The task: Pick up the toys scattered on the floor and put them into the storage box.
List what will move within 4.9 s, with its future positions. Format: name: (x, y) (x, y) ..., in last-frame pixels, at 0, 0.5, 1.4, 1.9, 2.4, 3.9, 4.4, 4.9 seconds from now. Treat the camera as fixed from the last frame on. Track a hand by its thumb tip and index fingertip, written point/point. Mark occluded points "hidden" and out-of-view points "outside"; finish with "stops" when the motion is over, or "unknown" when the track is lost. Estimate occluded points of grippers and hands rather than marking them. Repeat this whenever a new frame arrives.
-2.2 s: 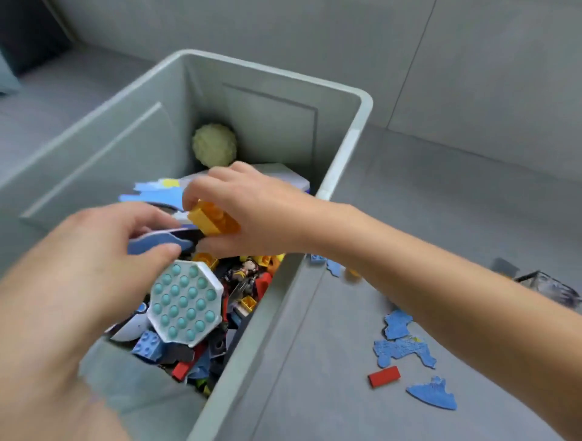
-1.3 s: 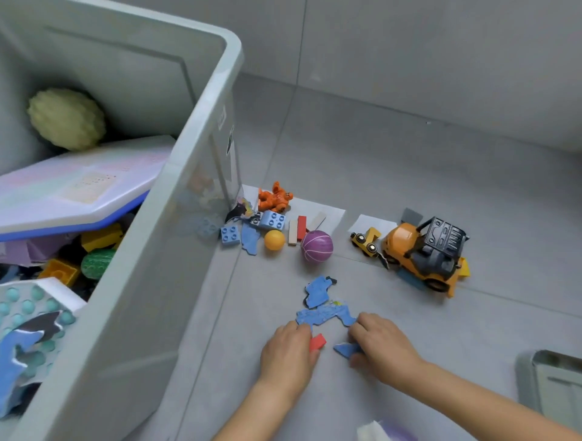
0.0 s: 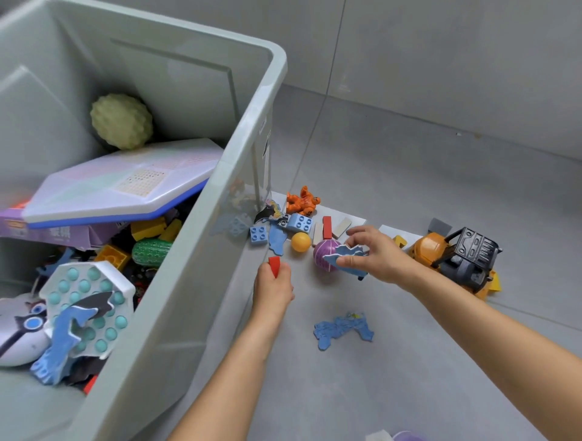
red domino block: (274, 266) outside hidden hidden hidden hidden hidden hidden
blue fin-shaped puzzle piece: (347, 260) (180, 127) hidden hidden hidden hidden hidden hidden
blue puzzle piece with black tip: (353, 266) (274, 187) (70, 286) (70, 286) hidden hidden hidden hidden
blue arch-shaped puzzle piece: (343, 328) (343, 328) (348, 323) (286, 181) outside hidden hidden hidden
purple striped ball: (327, 255) (327, 255) (331, 256) (356, 215) (85, 146) stops
large orange and black toy bulldozer: (457, 261) (457, 261) (457, 261) (457, 261) hidden (108, 277) (72, 325) (72, 325)
yellow block: (494, 282) (494, 282) (494, 282) (494, 282) (494, 282) (494, 282) (494, 282) (476, 248)
left hand: (283, 264)/(285, 271) (71, 114)/(82, 86) (337, 378)/(331, 344) (293, 197)/(293, 206) (133, 131)/(42, 78) outside (357, 234)/(315, 149) (363, 271)/(325, 227)
right hand: (335, 259)/(341, 249) (210, 111)/(224, 140) (334, 265)/(330, 240) (328, 227)/(338, 204) (249, 154)/(251, 83) outside (393, 157)/(399, 141) (458, 252)/(467, 243)

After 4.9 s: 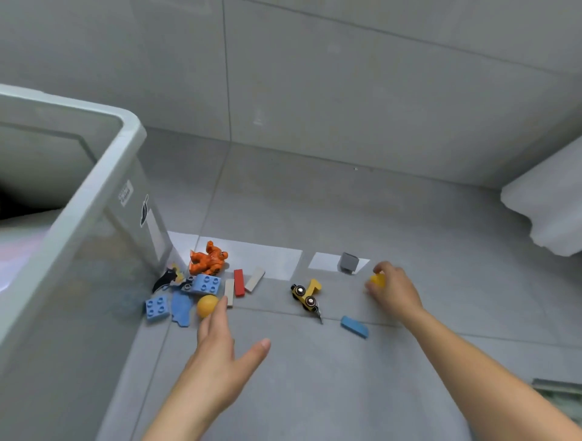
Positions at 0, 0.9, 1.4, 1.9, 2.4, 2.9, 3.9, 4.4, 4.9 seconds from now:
small yellow toy excavator: (307, 296) (307, 296) (302, 283) (192, 244) outside outside stops
yellow block: (377, 281) hidden hidden (163, 301) hidden hidden hidden hidden hidden
dark gray block: (349, 263) (356, 322) (300, 310) (202, 268) hidden hidden hidden hidden hidden
blue domino block: (355, 326) (348, 326) (293, 316) (168, 279) outside hidden hidden hidden hidden
small orange ball: (207, 306) (200, 306) (194, 305) hidden hidden hidden hidden hidden hidden
light blue and gray building brick: (206, 285) (207, 298) (216, 278) outside outside outside stops
small light blue building brick: (156, 308) (156, 308) (156, 308) (156, 308) (156, 308) (156, 308) (167, 317) (155, 320) (131, 325)
blue oblong puzzle piece: (181, 307) (181, 307) (181, 307) (181, 307) (181, 307) (181, 307) (199, 323) (206, 334) (139, 295)
bunch of red and white dominoes: (239, 283) (239, 283) (239, 283) (239, 283) (239, 283) (239, 283) (234, 298) (236, 317) (222, 244)
left hand: (265, 336)/(223, 291) (202, 316)/(223, 294) (220, 287)/(213, 260) unknown
right hand: (368, 283)/(375, 271) (346, 338)/(353, 320) (295, 317)/(299, 307) (169, 286)/(180, 269) outside (219, 239)/(227, 227) (219, 307)/(225, 288) (214, 329)/(219, 309) (188, 250)/(195, 233)

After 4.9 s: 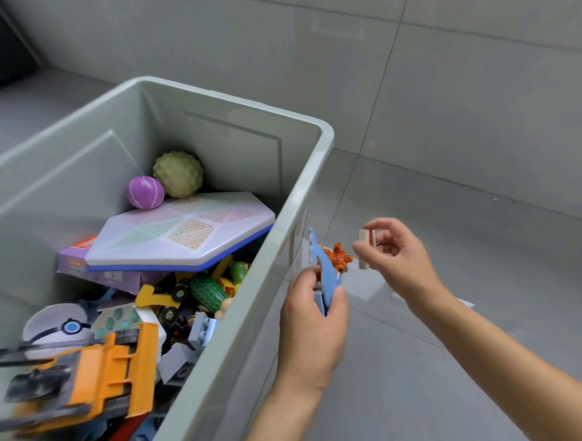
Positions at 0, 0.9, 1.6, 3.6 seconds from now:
bunch of red and white dominoes: (366, 246) (190, 323) stops
black and cream puzzle piece: (312, 280) (312, 280) (320, 293) (147, 355)
tiny blue-green puzzle piece: (460, 353) (461, 353) (364, 278) hidden
orange toy figure: (338, 257) (338, 257) (338, 257) (205, 239)
left hand: (340, 284)/(341, 274) (346, 302)/(348, 304) (327, 295)/(309, 277) (151, 292)/(158, 252)
right hand: (350, 244)/(361, 231) (466, 346)/(470, 343) (363, 282)/(365, 282) (206, 278)/(195, 280)

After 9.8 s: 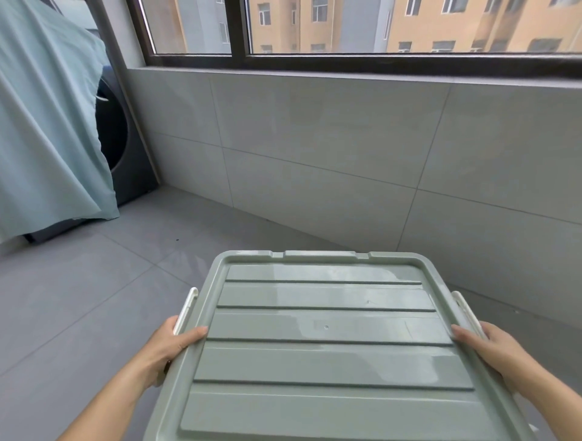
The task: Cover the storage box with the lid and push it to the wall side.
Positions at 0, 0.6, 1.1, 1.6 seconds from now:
left hand: (212, 334)/(202, 330) (201, 320)/(192, 326) unknown
right hand: (452, 328)/(462, 338) (458, 332)/(473, 348) unknown

